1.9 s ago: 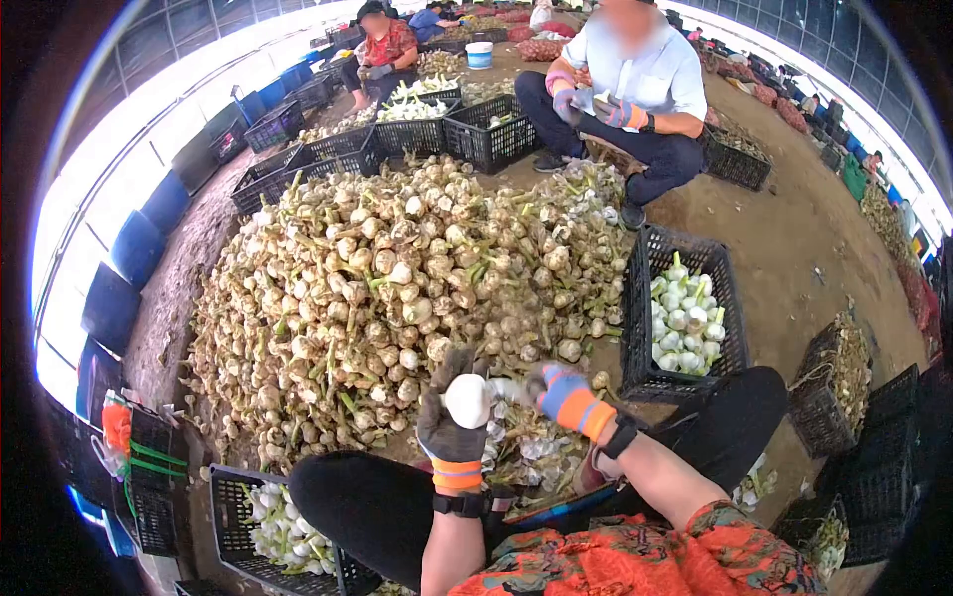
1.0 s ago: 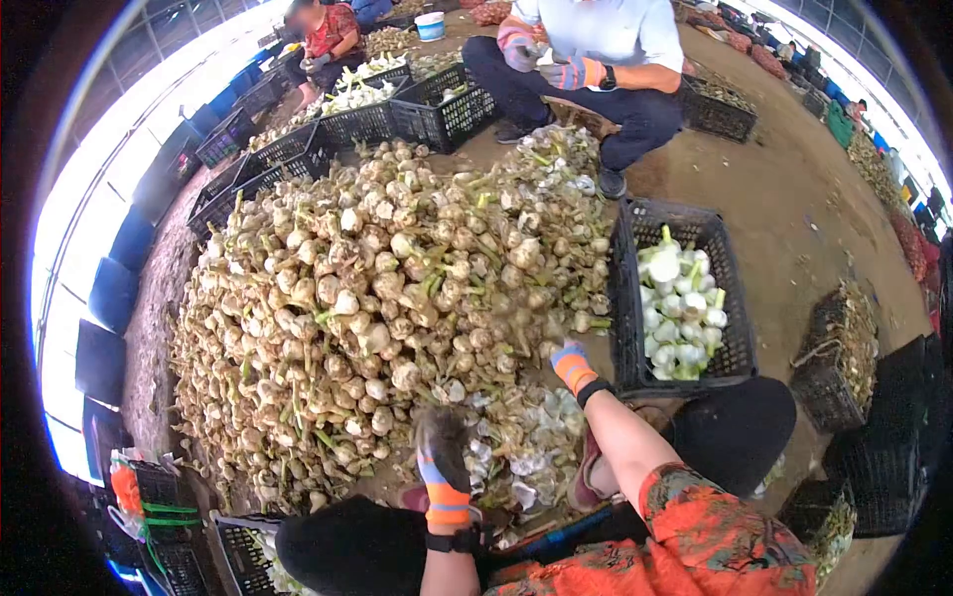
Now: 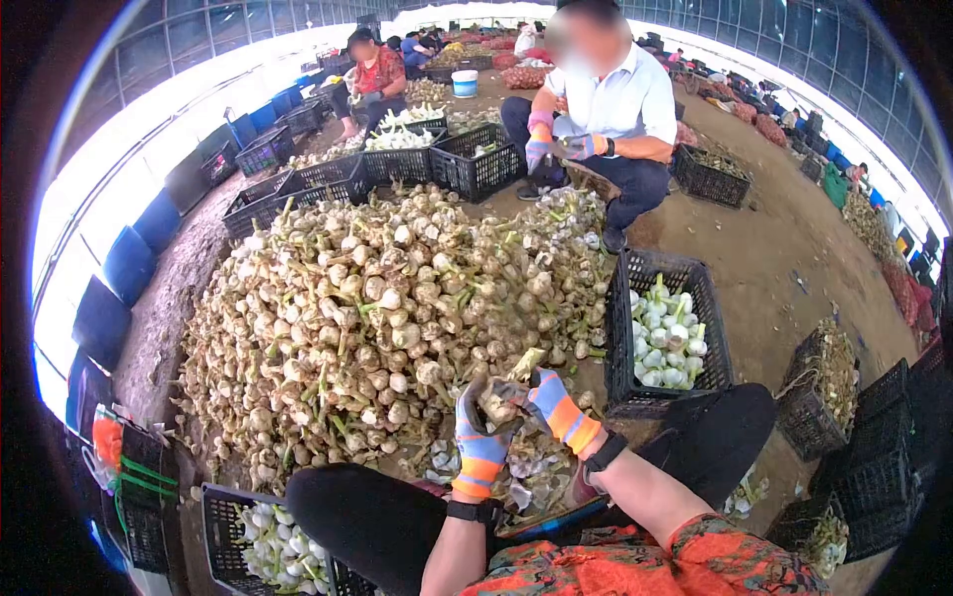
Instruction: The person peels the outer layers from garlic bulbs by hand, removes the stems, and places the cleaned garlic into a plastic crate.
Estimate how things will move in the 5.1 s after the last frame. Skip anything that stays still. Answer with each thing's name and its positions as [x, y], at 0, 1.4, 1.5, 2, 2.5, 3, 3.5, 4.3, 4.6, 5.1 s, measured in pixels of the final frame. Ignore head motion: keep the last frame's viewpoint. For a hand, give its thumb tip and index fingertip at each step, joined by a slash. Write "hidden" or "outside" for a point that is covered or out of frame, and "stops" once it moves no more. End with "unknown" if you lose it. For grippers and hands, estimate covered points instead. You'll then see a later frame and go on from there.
garlic bulb: [502, 401] [498, 412] [488, 417] [477, 408] [468, 407] [480, 395] [486, 388] [487, 394] stops
left hand: [517, 412]/[482, 379] [490, 425]/[479, 399] [486, 427]/[480, 393] [482, 412]/[461, 388] [466, 416]/[450, 400] [451, 411]/[444, 396] [479, 404]/[473, 393] [459, 405]/[452, 389] [478, 408]/[469, 396] [449, 410]/[433, 389]
right hand: [513, 389]/[516, 371] [561, 366]/[557, 364] [577, 360]/[573, 356] [503, 420]/[498, 396] [490, 422]/[492, 403] [524, 371]/[533, 353] [519, 398]/[512, 375] [540, 397]/[542, 386] [512, 411]/[514, 387] [530, 381]/[535, 368]

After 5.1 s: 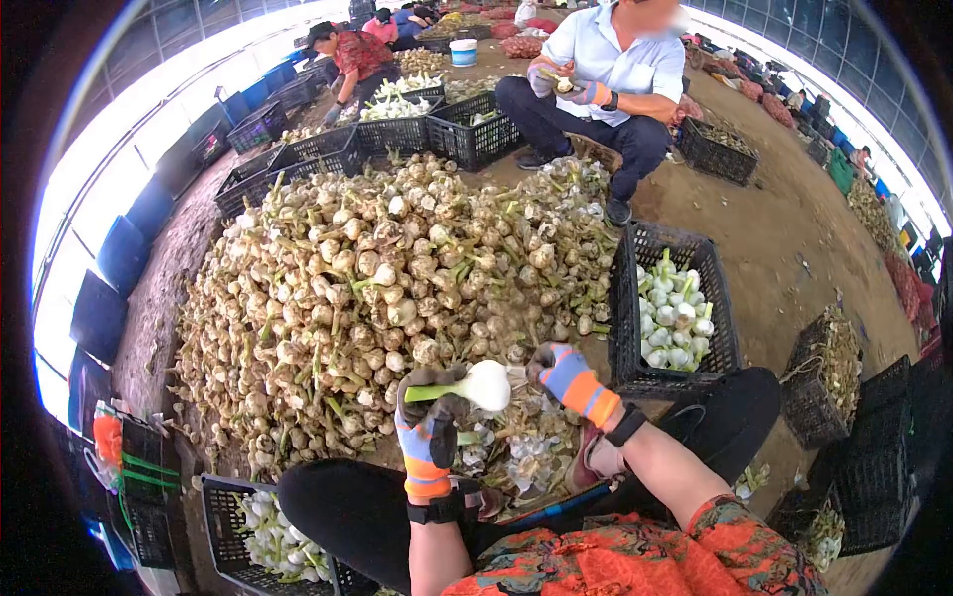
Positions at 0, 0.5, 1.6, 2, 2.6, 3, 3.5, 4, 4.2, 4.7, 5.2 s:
garlic bulb: [485, 386] [464, 389] hidden hidden hidden hidden hidden hidden hidden hidden hidden
garlic bulb: [592, 377] [592, 377] [592, 373] [499, 369] [491, 380] [487, 376] [491, 378] [484, 381] [487, 392] [492, 402] [491, 406]
left hand: [447, 400]/[429, 378] [418, 394]/[411, 370] [474, 375]/[467, 367] [475, 361]/[497, 359] [504, 389]/[477, 363] [498, 390]/[471, 364] [497, 391]/[472, 369] [470, 389]/[474, 367] [489, 391]/[483, 378] [507, 408]/[490, 381] [520, 420]/[487, 366]
right hand: [534, 364]/[539, 350] [513, 400]/[507, 382] [585, 381]/[588, 379] [511, 380]/[490, 356] [501, 367]/[504, 358] [517, 375]/[509, 361] [517, 367]/[507, 363] [517, 390]/[506, 361] [515, 387]/[512, 363] [547, 346]/[540, 332] [508, 400]/[500, 381]

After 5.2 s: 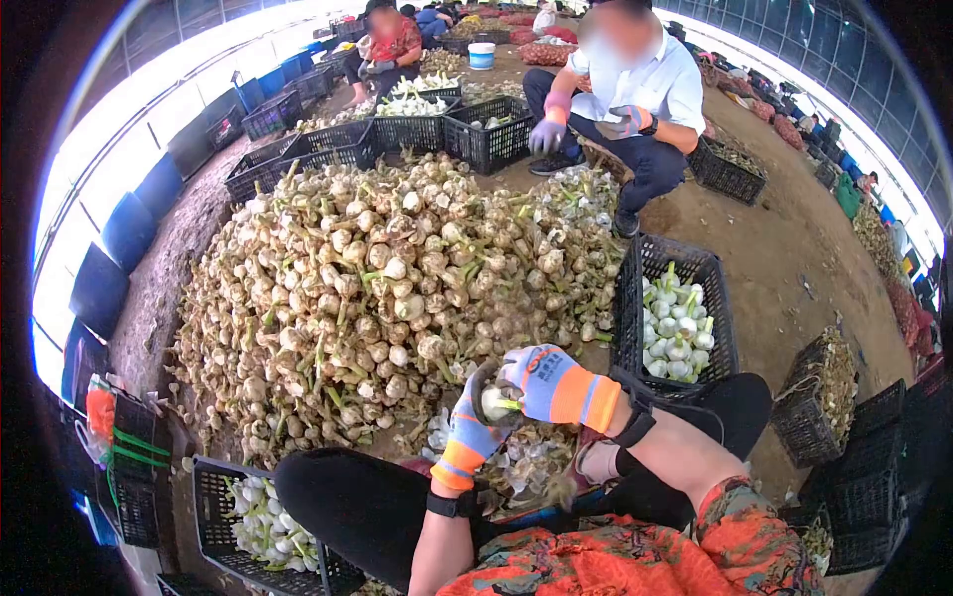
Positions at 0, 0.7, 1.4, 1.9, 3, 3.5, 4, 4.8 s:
garlic bulb: [499, 401] [473, 385] [251, 423] hidden hidden hidden hidden hidden
garlic bulb: hidden hidden hidden [506, 379] [475, 388] [469, 395] [480, 403] [450, 381]
left hand: [526, 417]/[496, 363] [467, 389]/[463, 375] [270, 466]/[272, 386] [514, 402]/[489, 365] [485, 394]/[456, 369] [486, 406]/[462, 368] [500, 418]/[473, 372] [441, 395]/[430, 381]
right hand: [516, 397]/[508, 378] [524, 356]/[534, 331] [576, 404]/[579, 403] [523, 368]/[517, 366] [517, 389]/[517, 365] [543, 360]/[536, 354] [514, 397]/[498, 377] [497, 380]/[504, 349]

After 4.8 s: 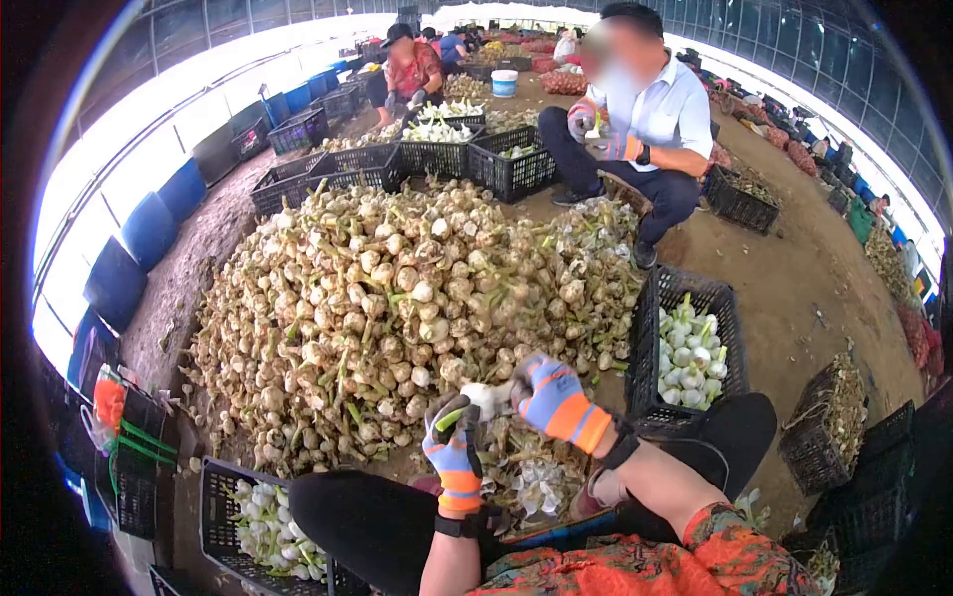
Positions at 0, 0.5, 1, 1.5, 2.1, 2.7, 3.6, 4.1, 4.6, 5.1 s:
garlic bulb: [476, 401] [446, 399] hidden hidden hidden hidden hidden hidden hidden hidden
garlic bulb: hidden hidden hidden [540, 408] [491, 385] [488, 402] [486, 418] [494, 428] [478, 402] [277, 454]
left hand: [468, 413]/[457, 400] [423, 408]/[427, 387] [326, 444]/[344, 401] [387, 409]/[405, 385] [502, 408]/[476, 376] [501, 416]/[467, 391] [497, 422]/[486, 396] [524, 436]/[475, 380] [458, 411]/[459, 402] [289, 495]/[294, 404]
right hand: [521, 402]/[528, 373] [548, 463]/[552, 457] [522, 467]/[521, 452] [539, 396]/[540, 399] [533, 356]/[527, 354] [507, 400]/[505, 389] [535, 393]/[532, 384] [519, 429]/[517, 405] [511, 412]/[512, 388] [532, 416]/[537, 407]

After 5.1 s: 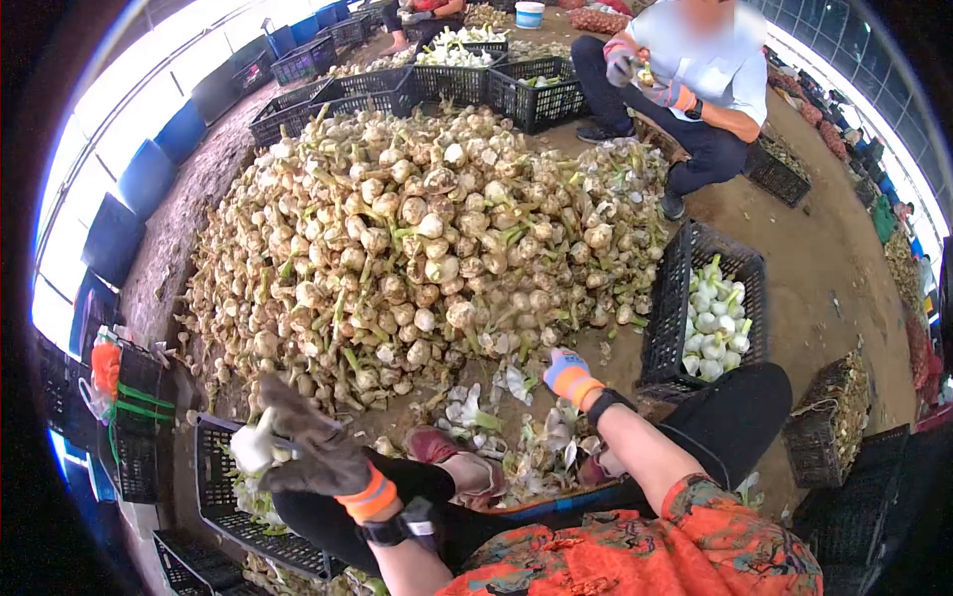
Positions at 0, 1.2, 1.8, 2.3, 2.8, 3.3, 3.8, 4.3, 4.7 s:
garlic bulb: hidden [457, 352] [475, 368] [478, 373] [478, 374] [498, 387] [487, 393] [491, 404] [507, 422]
left hand: [270, 493]/[268, 382] [467, 378]/[436, 347] [489, 389]/[453, 362] [500, 386]/[458, 359] [497, 393]/[453, 370] [473, 388]/[492, 367] [503, 392]/[472, 370] [523, 422]/[489, 367] [539, 442]/[504, 371]
right hand: [545, 374]/[551, 363] [491, 356]/[481, 339] [516, 367]/[502, 335] [513, 375]/[503, 337] [512, 369]/[502, 341] [532, 384]/[522, 348] [535, 376]/[527, 355] [540, 393]/[537, 362] [529, 413]/[515, 388]

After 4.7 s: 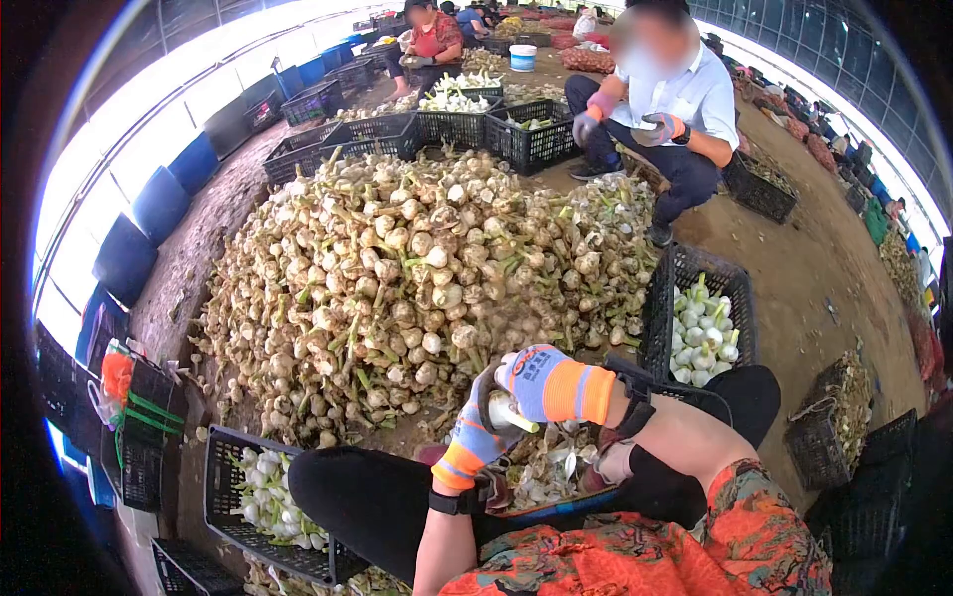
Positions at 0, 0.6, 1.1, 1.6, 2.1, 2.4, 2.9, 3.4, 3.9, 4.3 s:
garlic bulb: [503, 410] [464, 373] [467, 371] [288, 419] hidden hidden hidden hidden hidden hidden
garlic bulb with thick green stem: hidden hidden hidden hidden [447, 347] [455, 361] [476, 366] [491, 364] [483, 367] [497, 383]
left hand: [532, 427]/[500, 366] [453, 380]/[450, 366] [455, 380]/[448, 367] [280, 451]/[288, 389] [449, 374]/[422, 347] [471, 371]/[434, 348] [495, 384]/[454, 357] [500, 376]/[468, 356] [469, 371]/[470, 355] [479, 375]/[492, 368]
right hand: [522, 401]/[510, 381] [526, 353]/[533, 336] [500, 361]/[503, 343] [500, 367]/[504, 354] [463, 351]/[453, 339] [482, 357]/[474, 346] [509, 368]/[504, 347] [512, 358]/[511, 331] [523, 372]/[520, 345] [526, 375]/[520, 352]

